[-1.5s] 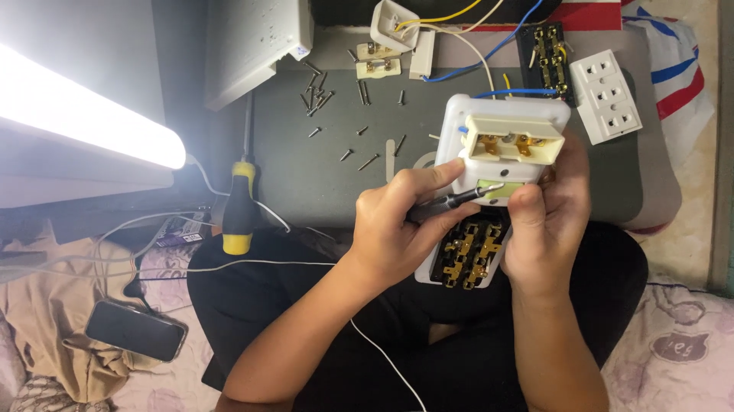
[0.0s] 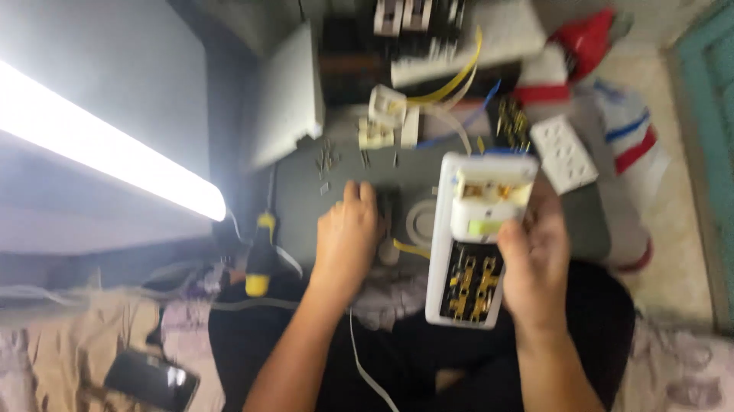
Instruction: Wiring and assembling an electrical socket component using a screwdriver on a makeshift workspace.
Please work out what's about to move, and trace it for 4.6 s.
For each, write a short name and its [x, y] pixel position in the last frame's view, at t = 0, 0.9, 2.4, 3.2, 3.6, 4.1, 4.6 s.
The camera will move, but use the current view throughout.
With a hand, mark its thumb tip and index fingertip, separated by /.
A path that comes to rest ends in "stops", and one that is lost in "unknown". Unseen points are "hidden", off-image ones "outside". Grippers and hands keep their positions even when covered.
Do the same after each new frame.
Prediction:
white socket board with fuse switch: [479, 238] [465, 233] [453, 239] [459, 237] [465, 227] [455, 229] [457, 231]
slim black and silver screwdriver: hidden [350, 199] [416, 284] [422, 309] [420, 302] [403, 259] [404, 241]
small metal screw: hidden [392, 190] [434, 223] [437, 233] [448, 240] [438, 237] [435, 235]
left hand: [372, 221]/[363, 204] [379, 200]/[370, 206] [431, 246]/[434, 232] [407, 249]/[438, 239] [425, 262]/[438, 258] [429, 258]/[422, 248] [427, 245]/[416, 244]
right hand: [509, 221]/[519, 174] [485, 218]/[503, 178] [477, 235]/[488, 183] [481, 238]/[495, 188] [474, 241]/[503, 192] [460, 248]/[494, 195] [458, 251]/[496, 198]

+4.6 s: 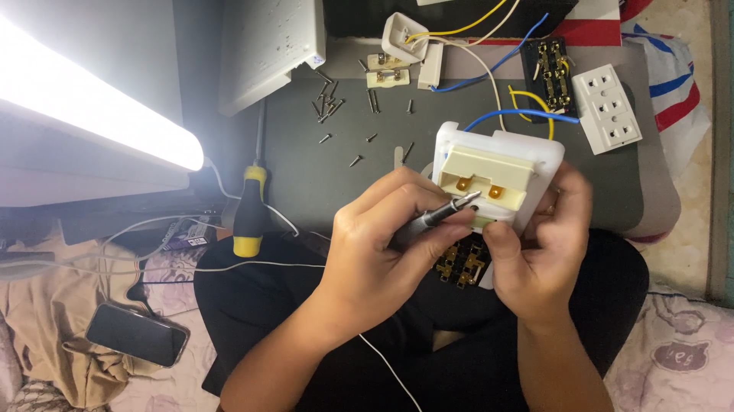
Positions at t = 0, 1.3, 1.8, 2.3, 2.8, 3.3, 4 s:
white socket board with fuse switch: [491, 200] [486, 211] [496, 205] [492, 201] [492, 201] [471, 201] [481, 221]
slim black and silver screwdriver: [436, 216] [453, 259] [468, 264] [474, 261] [472, 267] [477, 250] [420, 277]
small metal screw: [474, 208] [495, 203] [507, 196] [503, 198] [487, 208] [475, 216] [455, 228]
left hand: [466, 222]/[450, 220] [462, 227]/[458, 180] [465, 213]/[476, 190] [439, 201]/[495, 203] [443, 215]/[475, 207] [437, 206]/[445, 208] [426, 284]/[429, 236]
right hand: [493, 226]/[542, 162] [515, 217]/[535, 143] [500, 225]/[547, 137] [495, 213]/[542, 143] [472, 225]/[542, 153] [459, 225]/[511, 154] [502, 245]/[525, 153]

